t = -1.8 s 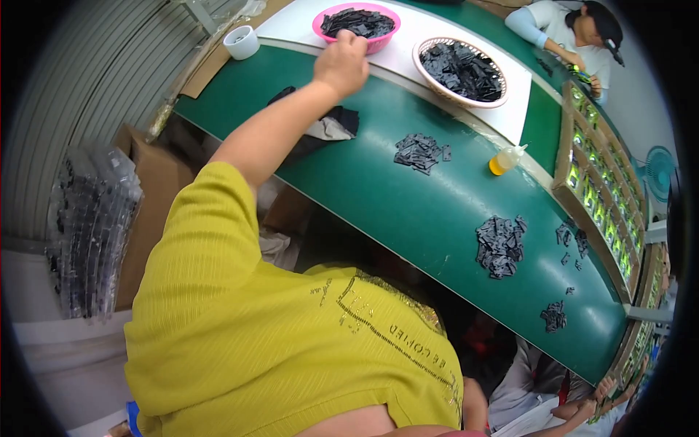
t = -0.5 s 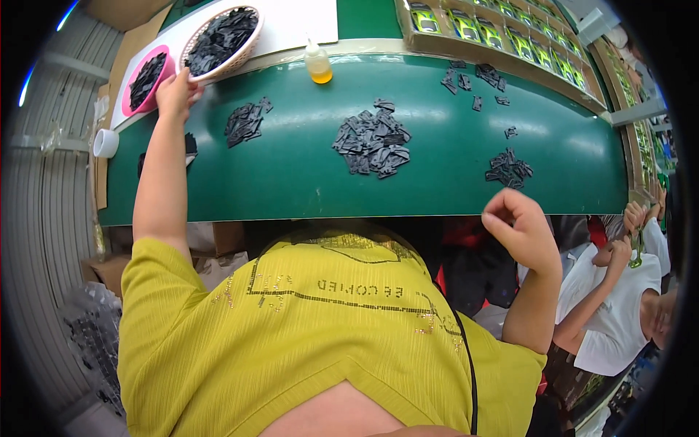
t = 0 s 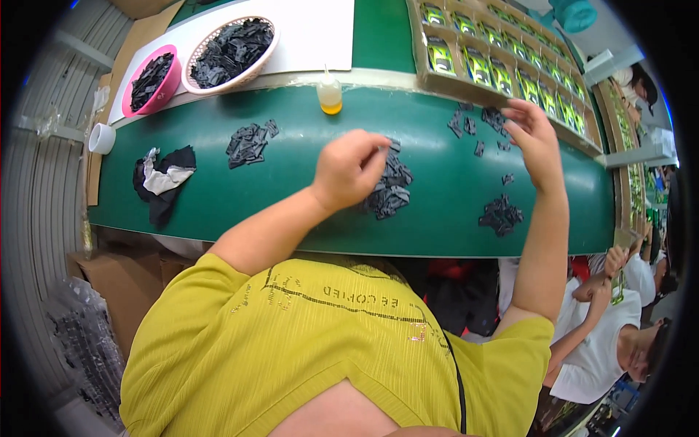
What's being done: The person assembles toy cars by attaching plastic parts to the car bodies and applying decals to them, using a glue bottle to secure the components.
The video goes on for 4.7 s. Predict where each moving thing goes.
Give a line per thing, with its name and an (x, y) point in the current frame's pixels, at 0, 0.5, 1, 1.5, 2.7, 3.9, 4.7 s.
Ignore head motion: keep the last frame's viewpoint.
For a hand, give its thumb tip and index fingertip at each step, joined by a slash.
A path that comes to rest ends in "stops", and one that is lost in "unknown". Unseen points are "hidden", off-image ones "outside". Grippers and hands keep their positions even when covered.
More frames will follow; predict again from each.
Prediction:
lime green toy car body: (440, 57) (441, 50) (460, 199) (448, 235) (444, 232) (427, 228) (429, 229)
small black plastic door panel: hidden hidden hidden hidden (490, 216) (442, 215) (444, 216)
left hand: (383, 153)/(385, 144) (376, 155)/(381, 150) (413, 200)/(435, 178) (426, 245)/(446, 214) (427, 216)/(437, 205) (431, 216)/(433, 205) (431, 221)/(433, 208)
right hand: (512, 118)/(507, 105) (442, 69)/(455, 63) (492, 207)/(462, 193) (491, 228)/(494, 234) (487, 217)/(493, 212) (453, 222)/(454, 216) (455, 224)/(456, 220)

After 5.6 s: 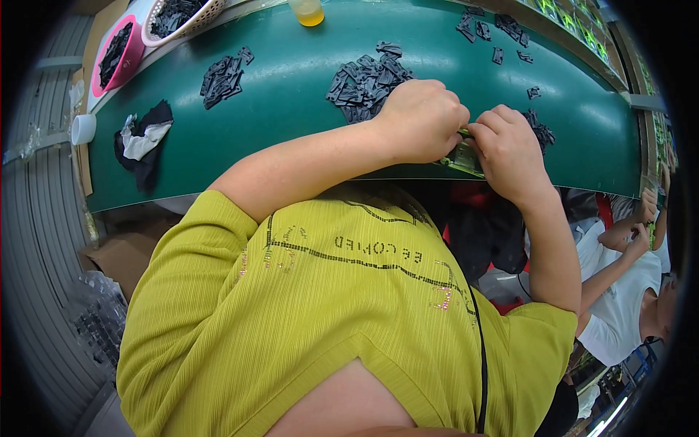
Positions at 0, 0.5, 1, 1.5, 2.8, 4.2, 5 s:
lime green toy car body: (461, 153) (465, 156) (475, 139) (466, 130) (463, 133) (443, 152) (449, 153)
small black plastic door panel: (497, 56) (497, 56) (497, 56) (519, 74) (467, 141) hidden hidden
left hand: (449, 132)/(450, 126) (453, 132)/(452, 129) (450, 152)/(470, 123) (443, 137)/(467, 106) (446, 145)/(449, 140) (432, 91)/(449, 96) (439, 96)/(448, 100)
right hand: (476, 141)/(477, 136) (482, 146)/(482, 144) (495, 72)/(503, 82) (517, 83)/(521, 84) (465, 154)/(466, 147) (463, 124)/(465, 111) (456, 115)/(453, 105)

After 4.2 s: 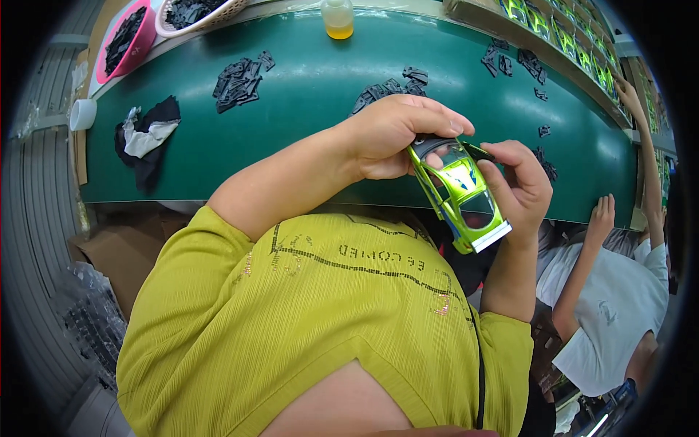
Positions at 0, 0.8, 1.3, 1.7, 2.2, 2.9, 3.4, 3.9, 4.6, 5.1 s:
lime green toy car body: (457, 186) (463, 187) (454, 114) (455, 116) (457, 113) (465, 115) (460, 110) (436, 114) (449, 115) outside
left hand: (455, 127)/(468, 131) (459, 131)/(465, 134) (437, 82)/(429, 85) (432, 73)/(419, 80) (428, 77)/(423, 89) (428, 74)/(428, 90) (427, 74)/(420, 87) (435, 77)/(420, 89) (414, 65)/(407, 73) (427, 77)/(413, 62)
right hand: (479, 160)/(482, 149) (472, 150)/(471, 141) (448, 158)/(454, 137) (423, 163)/(431, 147) (429, 146)/(434, 142) (441, 158)/(449, 154) (436, 151)/(443, 147) (439, 152)/(454, 101) (475, 139)/(488, 104) (501, 12)/outside

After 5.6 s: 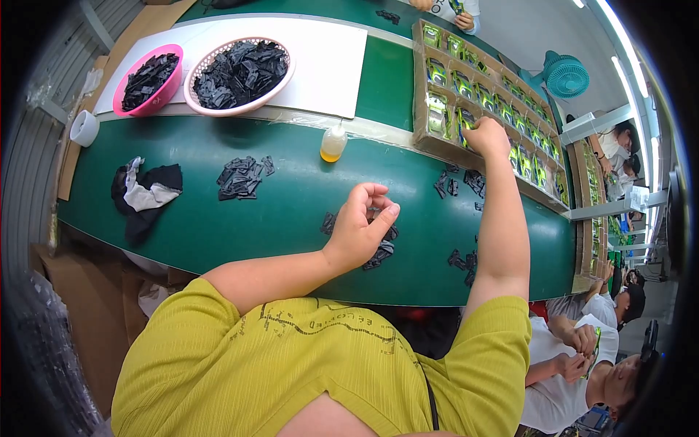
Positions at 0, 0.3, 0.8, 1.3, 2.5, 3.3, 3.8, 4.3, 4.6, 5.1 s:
lime green toy car body: (466, 126) (465, 123) (484, 114) (425, 288) (416, 275) (408, 271) (408, 271) (411, 271) (414, 280) (412, 285)
small black plastic door panel: hidden hidden hidden hidden (441, 276) (416, 259) (416, 259) (427, 260) hidden hidden
left hand: (395, 208)/(384, 191) (395, 209)/(384, 191) (398, 216)/(390, 200) (401, 280)/(438, 267) (403, 261)/(409, 252) (404, 259)/(409, 248) (405, 259)/(408, 249) (406, 258)/(408, 251) (406, 259)/(408, 256) (409, 268)/(402, 266)
right hand: (470, 132)/(476, 128) (464, 137)/(474, 132) (474, 130)/(499, 129) (443, 279)/(422, 273) (447, 280)/(452, 268) (426, 265)/(428, 261) (426, 265)/(426, 261) (433, 259)/(435, 254) (424, 271)/(427, 266) (424, 276)/(427, 274)

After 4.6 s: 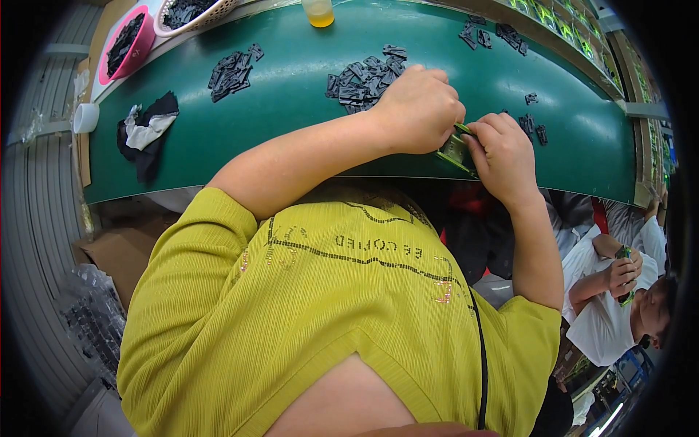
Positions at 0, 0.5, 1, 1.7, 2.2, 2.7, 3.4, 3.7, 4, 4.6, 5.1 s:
lime green toy car body: (459, 150) (458, 157) (462, 152) (462, 147) (467, 144) (468, 144) (466, 145) (466, 143) (467, 143) stops
small black plastic door panel: hidden hidden hidden hidden (524, 54) (546, 79) (459, 148) (458, 145) (460, 145) hidden hidden
left hand: (445, 125)/(447, 122) (451, 136)/(442, 134) (449, 135)/(449, 127) (458, 150)/(462, 119) (453, 161)/(466, 117) (453, 159)/(465, 117) (447, 150)/(477, 123) (447, 149)/(476, 122) stops
right hand: (470, 139)/(472, 132) (472, 148)/(475, 145) (469, 146)/(479, 144) (473, 140)/(481, 138) (522, 52)/(529, 54) (548, 81)/(541, 67) (471, 154)/(468, 146) (469, 153)/(468, 146) (473, 152)/(473, 145) (480, 44)/(489, 39) (468, 48)/(478, 52)

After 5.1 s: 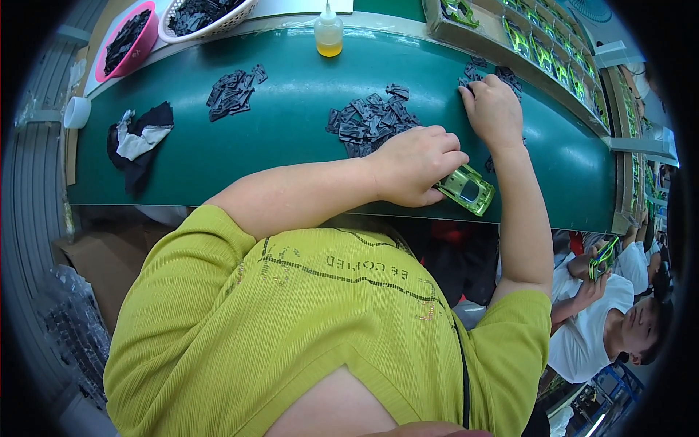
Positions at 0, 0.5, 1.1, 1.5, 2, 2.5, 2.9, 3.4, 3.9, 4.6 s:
small black plastic door panel: (464, 81) (465, 83) (454, 189) (449, 188) (451, 184) (451, 180) (451, 177) hidden hidden hidden
right hand: (465, 89)/(474, 93) (472, 87)/(473, 86) (464, 194)/(464, 188) (465, 197)/(455, 188) (469, 193)/(463, 182) (487, 169)/(484, 163) (464, 179)/(466, 174) (460, 184)/(461, 181) (453, 186)/(454, 182) (454, 179)/(464, 180)

